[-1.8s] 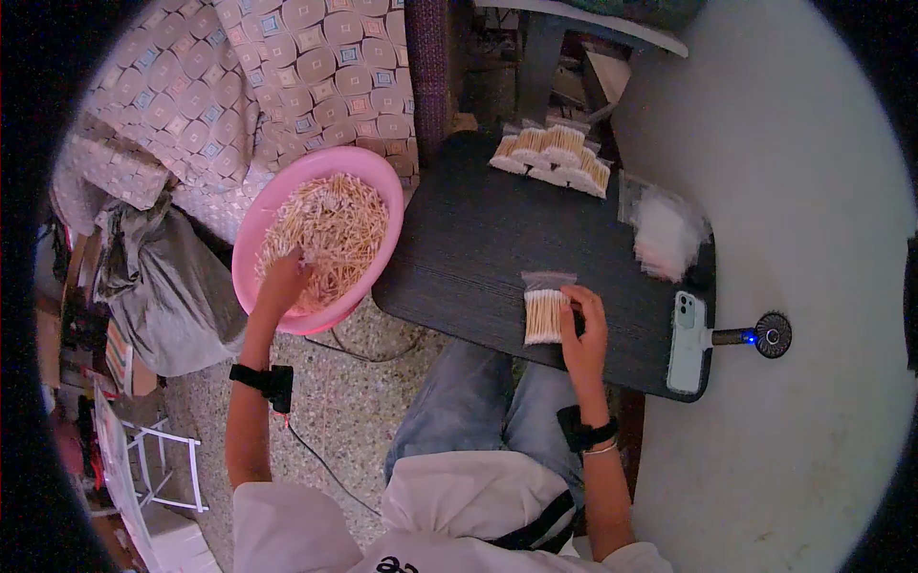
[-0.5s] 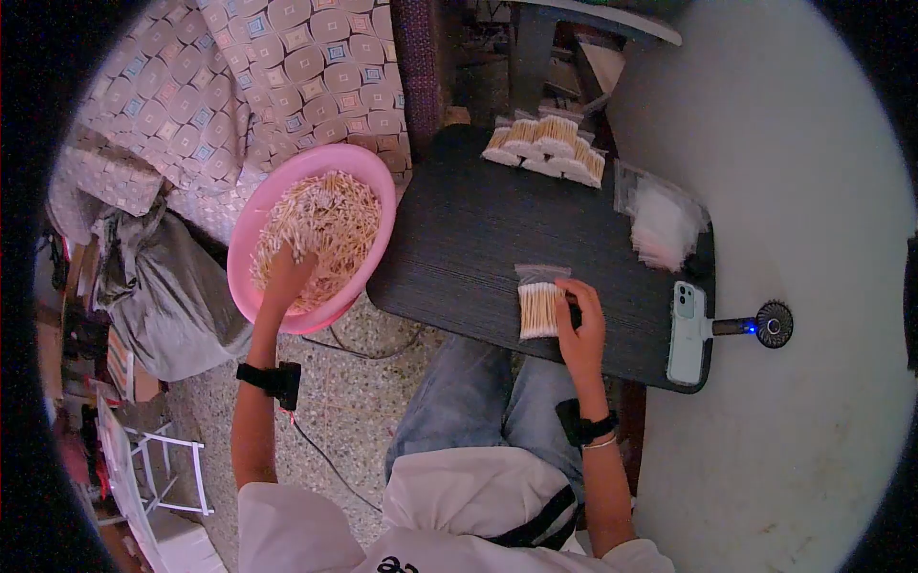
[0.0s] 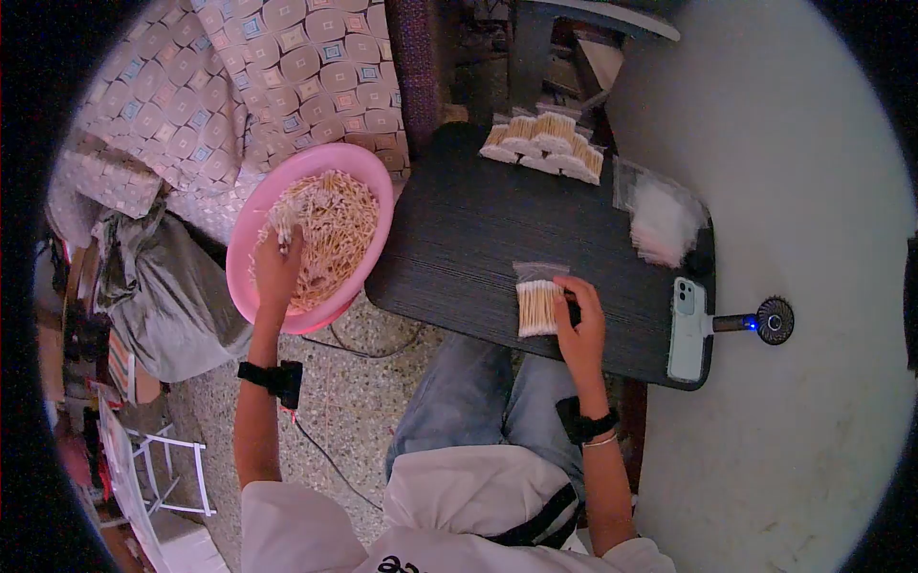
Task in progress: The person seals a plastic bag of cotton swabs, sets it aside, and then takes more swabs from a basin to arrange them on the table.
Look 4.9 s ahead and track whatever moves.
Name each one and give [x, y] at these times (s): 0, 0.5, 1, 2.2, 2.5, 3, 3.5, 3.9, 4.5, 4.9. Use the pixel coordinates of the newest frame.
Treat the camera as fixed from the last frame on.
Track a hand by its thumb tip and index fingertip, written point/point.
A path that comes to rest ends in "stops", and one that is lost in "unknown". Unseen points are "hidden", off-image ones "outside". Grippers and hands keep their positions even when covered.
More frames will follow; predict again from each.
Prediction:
clear zip bag of cotton swabs: [538, 302] [538, 302] [538, 302] [538, 302] [538, 302] [537, 300] [501, 300] [507, 302] [517, 307] [505, 299]
handful of loose cotton swabs: [284, 228] [267, 223] [425, 187] [548, 227] [549, 220] stops
single cotton swab: hidden hidden hidden [620, 285] [614, 291] [599, 263] [599, 263] [588, 265] [549, 323] [528, 328]
left hand: [298, 230]/[287, 225] [282, 215]/[275, 213] [448, 196]/[444, 193] [534, 248]/[539, 213] [518, 234]/[516, 213] [521, 253]/[523, 231] [501, 318]/[504, 277] [512, 327]/[520, 275] [522, 334]/[532, 283] [502, 347]/[497, 322]
right hand: [563, 297]/[560, 281] [562, 298]/[559, 283] [560, 297]/[559, 283] [572, 296]/[572, 279] [604, 302]/[613, 286] [571, 289]/[579, 260] [551, 317]/[572, 279] [598, 284]/[606, 268] [566, 335]/[568, 332] [542, 342]/[542, 341]

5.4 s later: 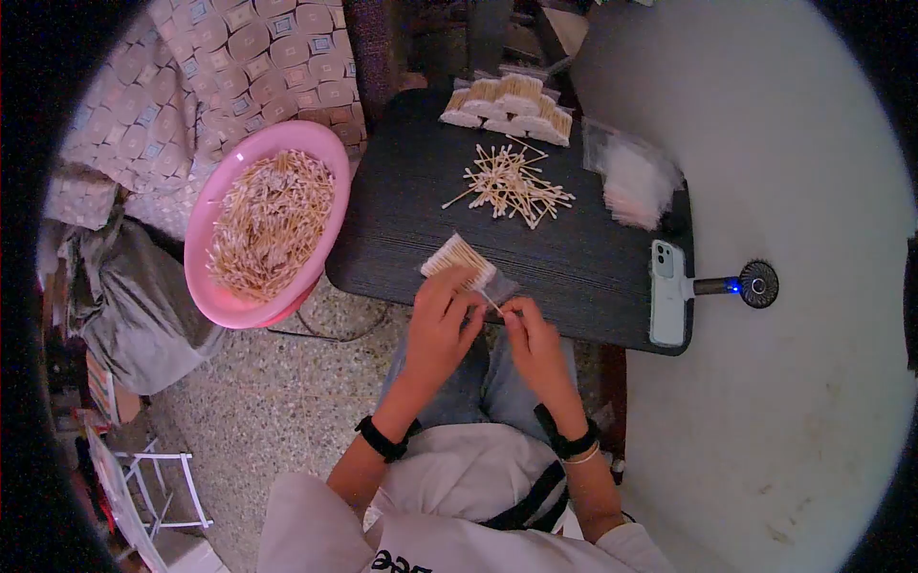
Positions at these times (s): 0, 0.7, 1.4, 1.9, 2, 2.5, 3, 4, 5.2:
small bunch of cotton swabs: hidden hidden hidden hidden hidden [534, 205] [545, 201] [523, 324] [511, 325]
left hand: [478, 309]/[475, 299] [454, 285]/[455, 264] [463, 268]/[463, 237] [462, 265]/[461, 235] [461, 264]/[460, 234] [461, 264]/[460, 236] [462, 265]/[460, 238] [481, 300]/[479, 255] [490, 325]/[486, 308]
right hand: [507, 316]/[507, 312] [493, 309]/[499, 310] [491, 310]/[498, 319] [496, 307]/[504, 307] [522, 294]/[531, 282] [518, 219]/[540, 215] [552, 202]/[561, 202] [547, 334]/[542, 334] [526, 342]/[518, 349]

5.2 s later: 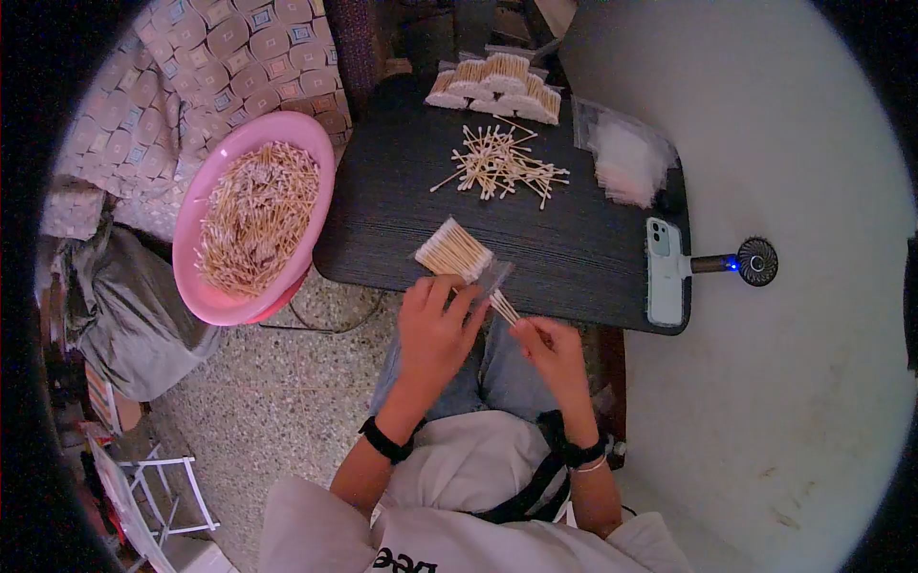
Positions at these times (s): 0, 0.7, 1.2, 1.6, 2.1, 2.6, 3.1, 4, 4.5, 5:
clear zip bag of cotton swabs: [459, 255] [461, 258] [456, 256] [458, 256] [457, 255] [455, 255] [454, 251] [446, 234] [445, 233] [454, 239]
small bunch of cotton swabs: [505, 308] [498, 287] hidden hidden hidden hidden hidden hidden hidden hidden
small bunch of cotton swabs: hidden hidden hidden hidden hidden hidden hidden [531, 175] [551, 163] [554, 272]
left hand: [483, 308]/[477, 291] [483, 303]/[483, 295] [479, 303]/[485, 282] [479, 300]/[480, 291] [479, 297]/[484, 264] [475, 297]/[480, 276] [474, 291]/[470, 287] [486, 280]/[481, 232] [487, 283]/[480, 233] [516, 293]/[512, 239]
right hand: [521, 324]/[513, 332] [513, 293]/[500, 308] [496, 271]/[492, 295] [500, 280]/[495, 311] [492, 285]/[496, 285] [492, 281]/[499, 266] [492, 279]/[498, 264] [542, 186]/[537, 168] [565, 169]/[572, 168] [574, 283]/[573, 278]

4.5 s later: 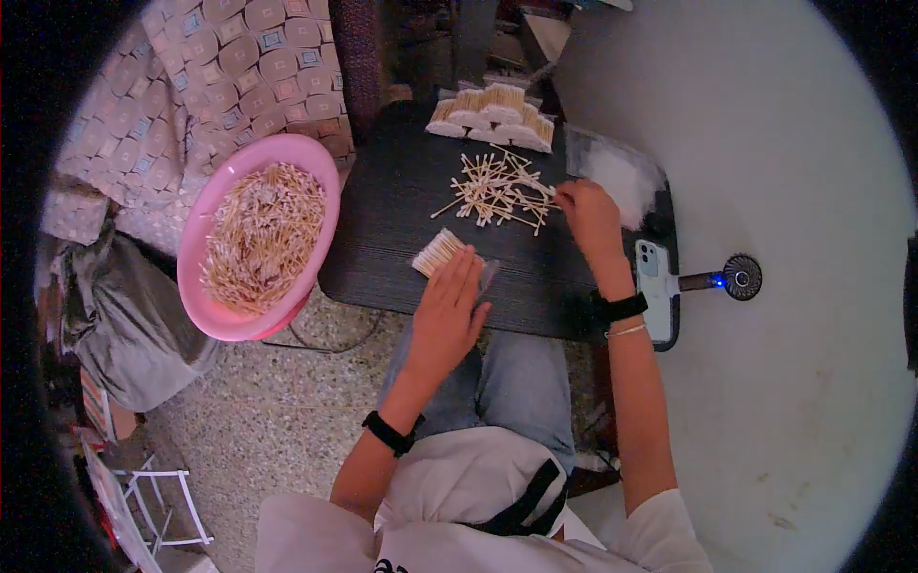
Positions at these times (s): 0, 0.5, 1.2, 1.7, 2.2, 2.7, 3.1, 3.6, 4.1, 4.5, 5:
clear zip bag of cotton swabs: [446, 258] [455, 263] [455, 263] [455, 263] [453, 261] [453, 266] [451, 266] [449, 265] [457, 278] stops
small bunch of cotton swabs: [545, 191] [548, 294] [530, 326] [515, 350] [492, 295] [489, 289] [484, 284] hidden hidden hidden hidden
left hand: [485, 304]/[479, 257] [513, 313]/[509, 263] [539, 355]/[545, 338] [502, 345]/[498, 326] [473, 303]/[467, 296] [478, 306]/[472, 298] [479, 309]/[475, 287] [475, 310]/[475, 281] [455, 263]/[451, 237] [452, 259]/[454, 245] [446, 253]/[454, 239]
right hand: [558, 196]/[565, 195] [567, 303]/[566, 299] [540, 360]/[533, 355] [533, 359]/[526, 373] [506, 307]/[500, 323] [502, 298]/[492, 314] [493, 291]/[486, 308] [482, 276]/[481, 290] [478, 277]/[481, 292] [490, 283]/[494, 298] [479, 272]/[486, 288]

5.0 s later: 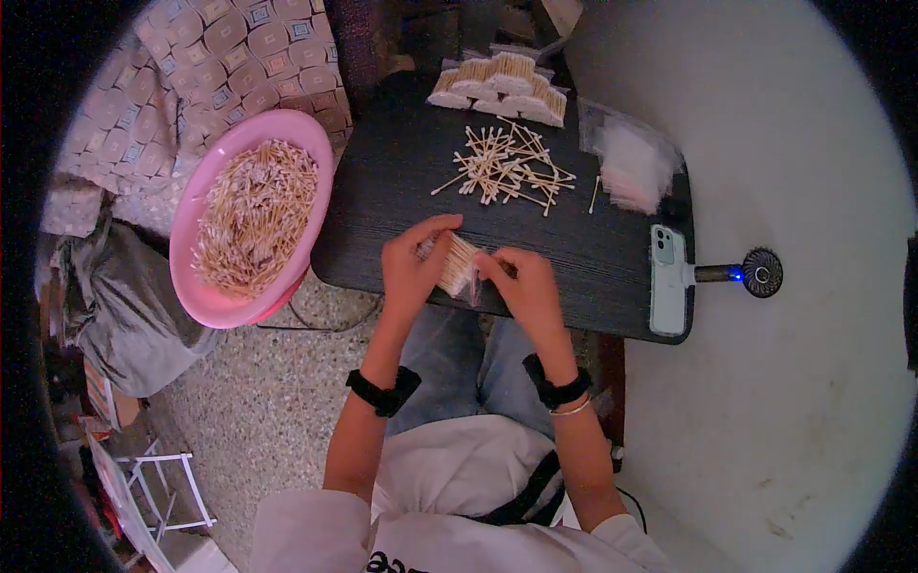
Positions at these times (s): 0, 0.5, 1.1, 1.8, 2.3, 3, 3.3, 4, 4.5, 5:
clear zip bag of cotton swabs: [456, 265] [464, 269] [461, 270] [462, 283] [455, 280] [494, 278] [497, 264] [498, 278] stops
left hand: [446, 234]/[455, 219] [449, 231]/[459, 219] [444, 232]/[457, 221] [446, 237]/[460, 232] [427, 228]/[450, 217] [483, 292]/[481, 265] [503, 275]/[501, 242] [491, 272]/[500, 240] [489, 267]/[498, 236] [495, 269]/[505, 241]
right hand: [482, 255]/[489, 273] [514, 281]/[515, 296] [485, 264]/[485, 281] [480, 299]/[482, 270] [476, 292]/[473, 265] [532, 253]/[526, 227] [513, 257]/[514, 233] [500, 268]/[515, 245] [508, 265]/[509, 258] [510, 255]/[513, 252]

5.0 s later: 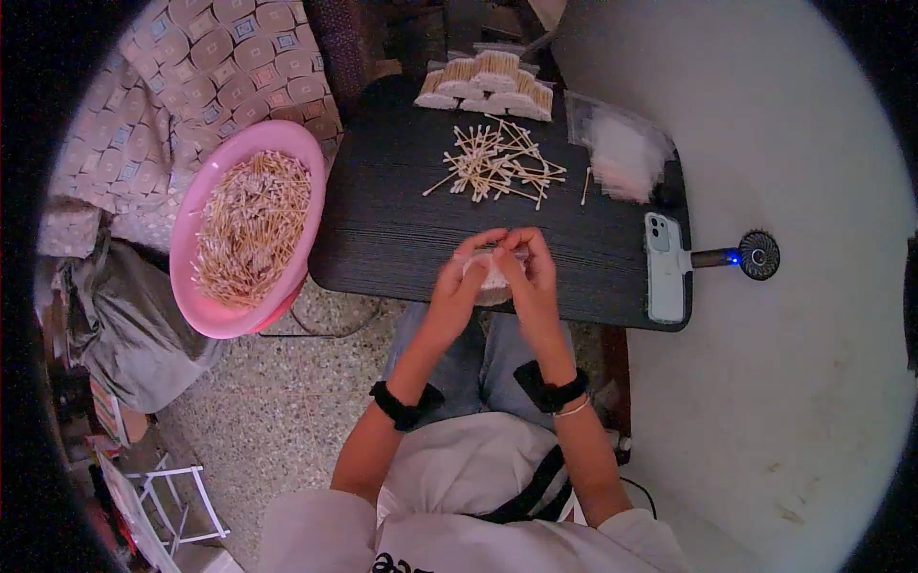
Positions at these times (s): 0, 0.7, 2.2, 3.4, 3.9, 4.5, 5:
clear zip bag of cotton swabs: [491, 275] [488, 261] [498, 272] [499, 254] [508, 270] [509, 290] [506, 292]
single cotton swab: hidden hidden hidden [555, 215] [555, 243] [542, 286] [540, 294]
left hand: [489, 265]/[497, 236] [489, 266]/[484, 241] [486, 258]/[490, 255] [503, 268]/[486, 232] [502, 270]/[497, 241] [508, 278]/[506, 256] [513, 279]/[507, 262]
right hand: [502, 250]/[505, 247] [498, 267]/[498, 241] [508, 260]/[507, 261] [566, 228]/[570, 219] [577, 253]/[570, 250] [564, 276]/[561, 275] [559, 287]/[558, 284]

